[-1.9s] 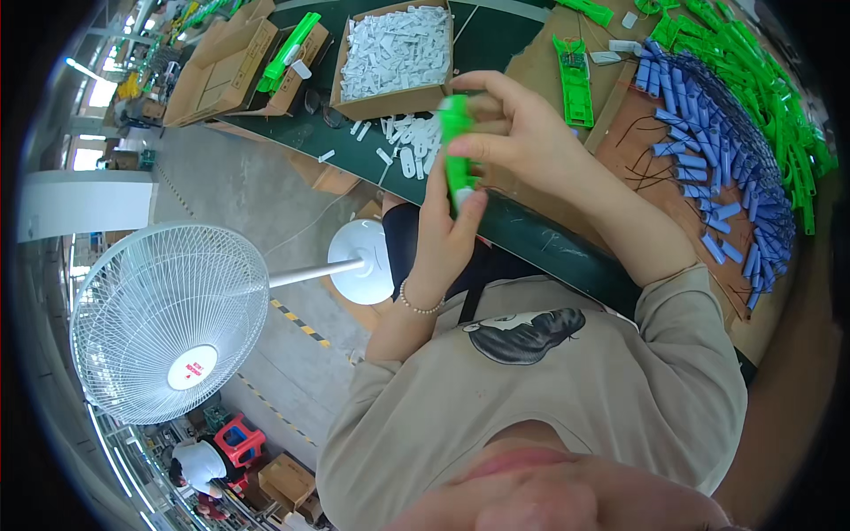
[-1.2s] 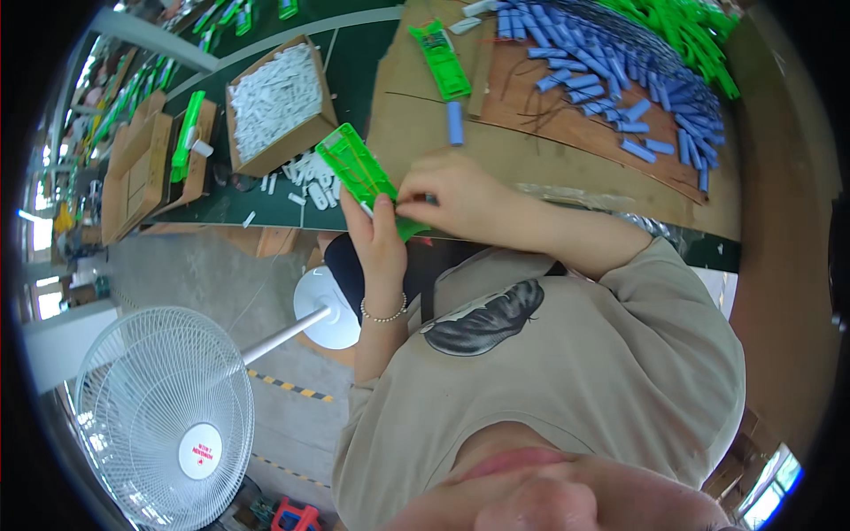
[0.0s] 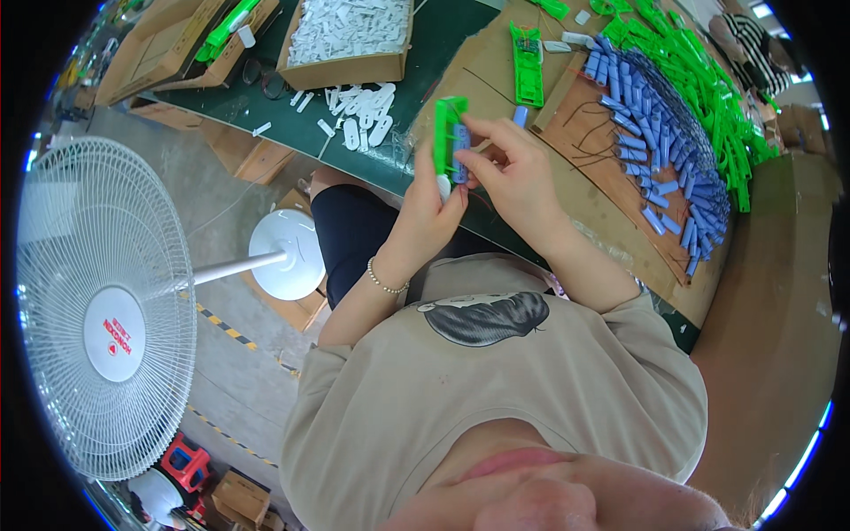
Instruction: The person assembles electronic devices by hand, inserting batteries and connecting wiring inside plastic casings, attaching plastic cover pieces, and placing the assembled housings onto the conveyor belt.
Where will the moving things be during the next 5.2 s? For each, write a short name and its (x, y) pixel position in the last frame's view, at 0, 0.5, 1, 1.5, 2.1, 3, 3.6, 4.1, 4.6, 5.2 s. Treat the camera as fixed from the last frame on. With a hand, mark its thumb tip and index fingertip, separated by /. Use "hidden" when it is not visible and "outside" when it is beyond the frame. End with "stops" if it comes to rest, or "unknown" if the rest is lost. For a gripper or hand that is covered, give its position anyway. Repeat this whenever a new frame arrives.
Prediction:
green plastic casing: (449, 146) (385, 151) (334, 162) (306, 137) (390, 168) (485, 191) outside outside stops
green plastic casing: (550, 7) (550, 7) (550, 7) (550, 7) (550, 7) (550, 7) (550, 7) outside (583, 73) (305, 139)
blue battery with wires: (461, 153) (383, 142) (335, 152) (307, 137) (376, 142) (492, 168) outside stops
small white plastic cover: hidden hidden hidden (380, 115) (436, 160) (487, 128) hidden hidden hidden hidden
left hand: (460, 188)/(444, 128) (421, 168)/(417, 139) (375, 169)/(371, 149) (370, 136)/(334, 115) (424, 154)/(417, 137) (488, 189)/(489, 161) (466, 185)/(459, 158) (474, 188)/(481, 171) (431, 178)/(400, 96) (336, 164)/(310, 112)
right hand: (464, 161)/(465, 133) (413, 124)/(413, 88) (371, 13)/(369, 10) (386, 98)/(395, 100) (452, 167)/(448, 150) (485, 130)/(488, 130) outside (551, 1)/outside (607, 84)/(507, 68) (490, 181)/(445, 143)

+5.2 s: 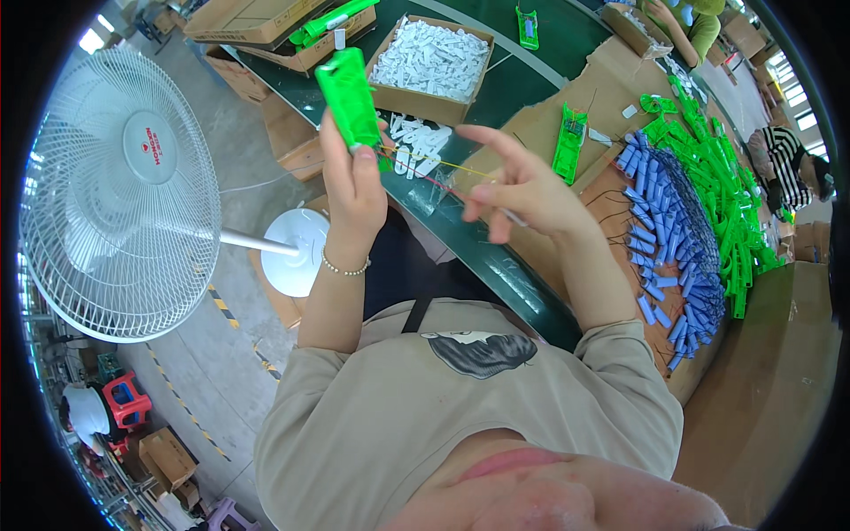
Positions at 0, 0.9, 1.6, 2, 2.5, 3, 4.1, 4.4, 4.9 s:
green plastic casing: (353, 109) (489, 175) (491, 214) (481, 171) (455, 167) (513, 189) (505, 198) (507, 207) (507, 216)
left hand: (366, 144)/(364, 101) (467, 211)/(475, 166) (461, 208)/(462, 173) (467, 209)/(464, 169) (444, 189)/(447, 165) (489, 224)/(484, 176) (485, 237)/(486, 197) (494, 235)/(493, 197) (490, 234)/(497, 209)
right hand: (479, 201)/(455, 169) (491, 143)/(501, 143) (493, 167)/(473, 160) (481, 159)/(478, 147) (462, 218)/(471, 218) (493, 214)/(502, 183) (507, 228)/(511, 230) (490, 253)/(497, 258) (644, 221)/(646, 212)

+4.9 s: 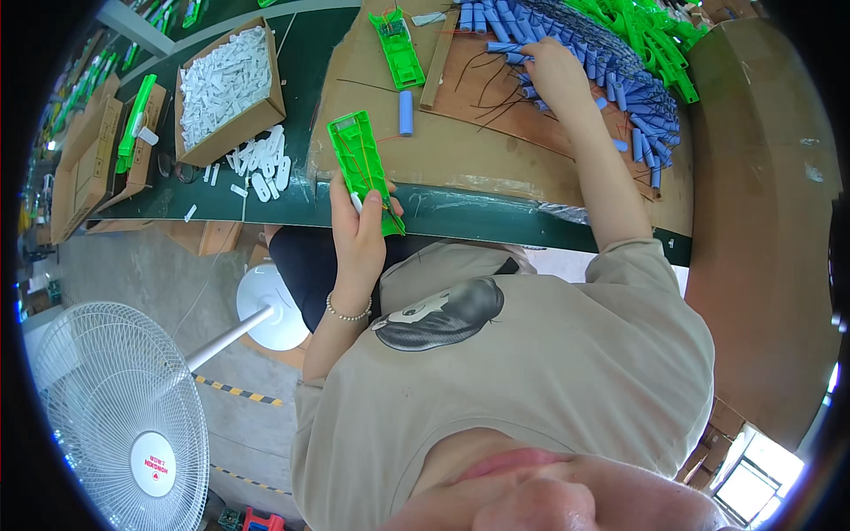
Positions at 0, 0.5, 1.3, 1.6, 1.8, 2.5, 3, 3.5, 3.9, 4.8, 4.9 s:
green plastic casing: (365, 173) (354, 175) (336, 164) (335, 164) (325, 180) (256, 232) (222, 243) (236, 237) (246, 235) (215, 230) (229, 219)
blue battery with wires: (518, 57) (452, 61) (343, 159) (327, 165) (315, 179) (247, 226) (217, 238) (230, 229) (239, 227) (217, 231) (228, 219)
small white plastic cover: hidden hidden hidden hidden hidden hidden hidden hidden (220, 77) (291, 190) (297, 188)
left hand: (376, 192)/(366, 163) (373, 189)/(360, 162) (371, 184)/(342, 152) (369, 192)/(340, 155) (361, 196)/(333, 161) (289, 228)/(279, 204) (254, 239)/(246, 221) (266, 230)/(262, 211) (274, 226)/(268, 207) (284, 214)/(242, 199) (292, 207)/(252, 193)
right hand: (527, 64)/(523, 54) (454, 71)/(460, 56) (365, 149)/(361, 124) (351, 157)/(346, 128) (345, 169)/(336, 147) (257, 209)/(243, 180) (224, 84)/(219, 86) (229, 92)/(224, 92) (224, 81)/(221, 76) (300, 186)/(301, 177) (307, 180)/(317, 174)

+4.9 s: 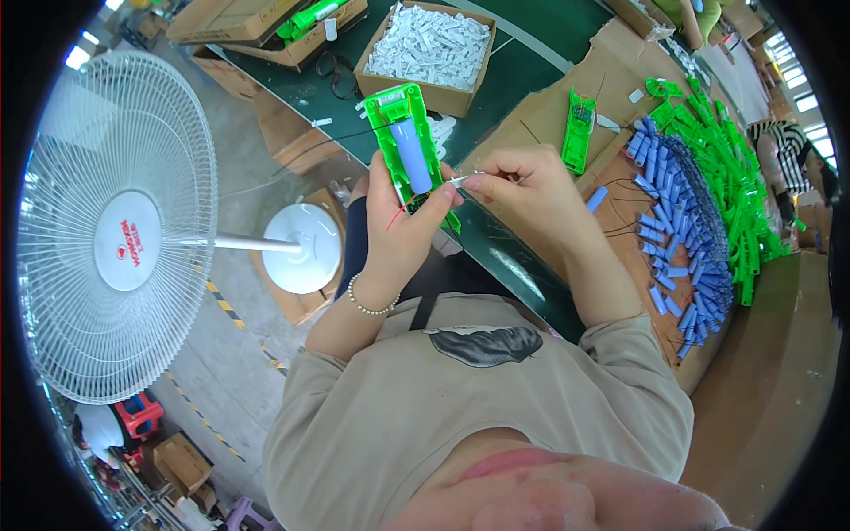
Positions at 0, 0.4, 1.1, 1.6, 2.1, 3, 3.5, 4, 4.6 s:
green plastic casing: (412, 157) (512, 193) (522, 209) (515, 216) (591, 25) (612, 39) stops
green plastic casing: (579, 130) (579, 130) (579, 130) (579, 130) (579, 130) (588, 135) (543, 206) (452, 146) (380, 150)
blue battery with wires: (412, 157) (518, 185) (521, 192) (520, 199) (596, 27) (613, 38) stops
small white plastic cover: (464, 178) (485, 137) (488, 140) (484, 147) hidden hidden hidden hidden hidden
left hand: (452, 190)/(424, 150) (492, 207)/(482, 172) (492, 212)/(490, 183) (488, 220)/(490, 194) (484, 221)/(474, 180) (486, 220)/(492, 200) (487, 198)/(493, 152) (447, 170)/(442, 107) (401, 160)/(346, 118)
right hand: (475, 179)/(481, 179) (506, 139)/(507, 156) (504, 145)/(528, 174) (502, 154)/(533, 180) (584, 43)/(576, 43) (571, 149)/(595, 113) (580, 190)/(552, 166) (481, 256)/(464, 199) (473, 285)/(479, 190)

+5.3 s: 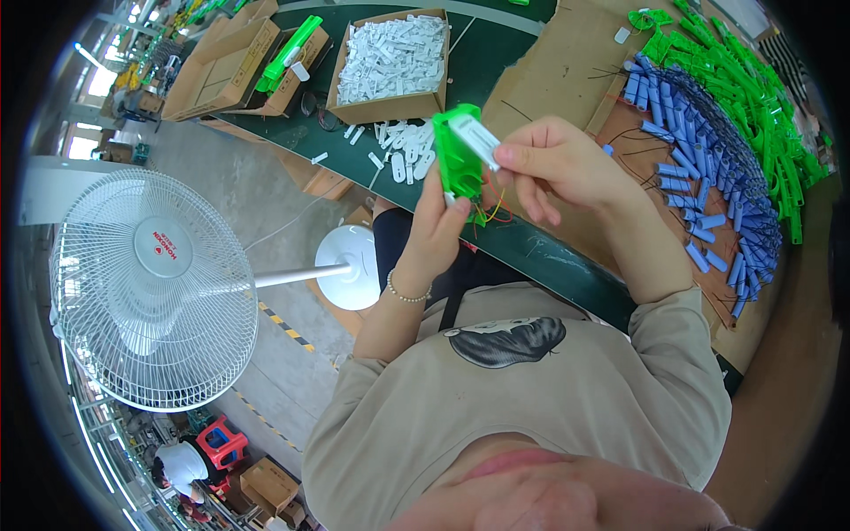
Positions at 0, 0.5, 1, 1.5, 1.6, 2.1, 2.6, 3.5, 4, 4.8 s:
green plastic casing: (461, 162) (484, 166) (486, 234) (450, 155) (450, 147) (479, 174) (484, 184) (437, 190) (396, 195) (443, 185)
blue battery with wires: hidden hidden hidden hidden hidden (655, 166) (634, 119) (478, 180) (436, 186) (489, 180)
left hand: (464, 199)/(460, 150) (492, 206)/(474, 151) (476, 206)/(468, 143) (459, 186)/(456, 148) (453, 182)/(448, 146) (482, 193)/(484, 164) (497, 208)/(493, 169) (446, 202)/(450, 175) (401, 197)/(408, 187) (455, 201)/(451, 176)
right hand: (500, 155)/(502, 190) (493, 156)/(493, 123) (479, 197)/(460, 171) (475, 190)/(480, 189) (473, 203)/(481, 200) (664, 172)/(664, 163) (625, 141)/(627, 125) (438, 176)/(439, 146) (418, 77)/(414, 72) (461, 157)/(467, 140)

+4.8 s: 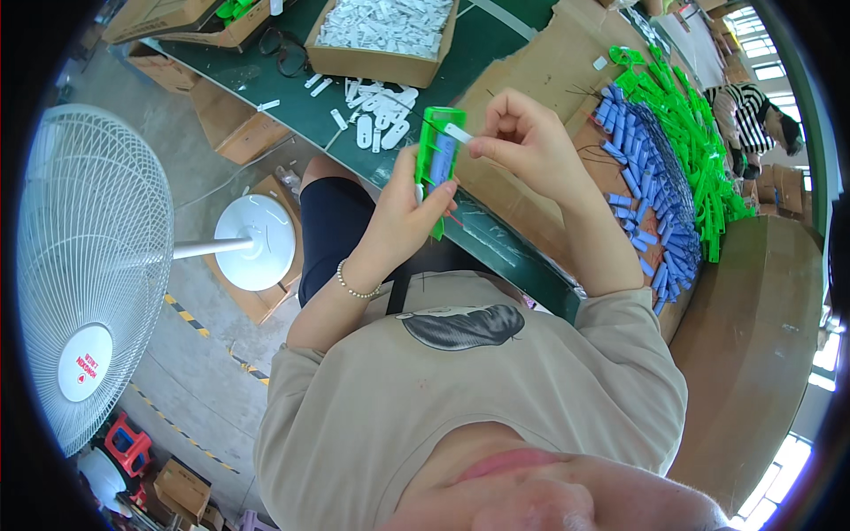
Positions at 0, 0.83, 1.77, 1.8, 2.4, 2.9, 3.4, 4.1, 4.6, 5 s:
green plastic casing: (437, 166) (463, 184) outside stops
green plastic casing: hidden hidden hidden hidden (566, 14) (423, 101) (327, 87) (315, 100) (313, 107) (305, 106)
blue battery with wires: (442, 158) (460, 169) outside stops
left hand: (450, 187)/(443, 156) (473, 187)/(481, 159) (443, 202)/(443, 164) (446, 198)/(447, 159) (445, 182)/(443, 145) (445, 142)/(423, 80) (372, 132)/(351, 73) (322, 130)/(321, 79) (324, 139)/(315, 81) (334, 142)/(308, 86)
right hand: (476, 143)/(485, 127) (466, 121)/(463, 138) (604, 22)/(626, 32) (615, 36)/(636, 45) (570, 40)/(581, 17) (461, 180)/(489, 76) (499, 153)/(460, 139) (523, 132)/(498, 133) (514, 141)/(509, 129) (525, 174)/(513, 166)

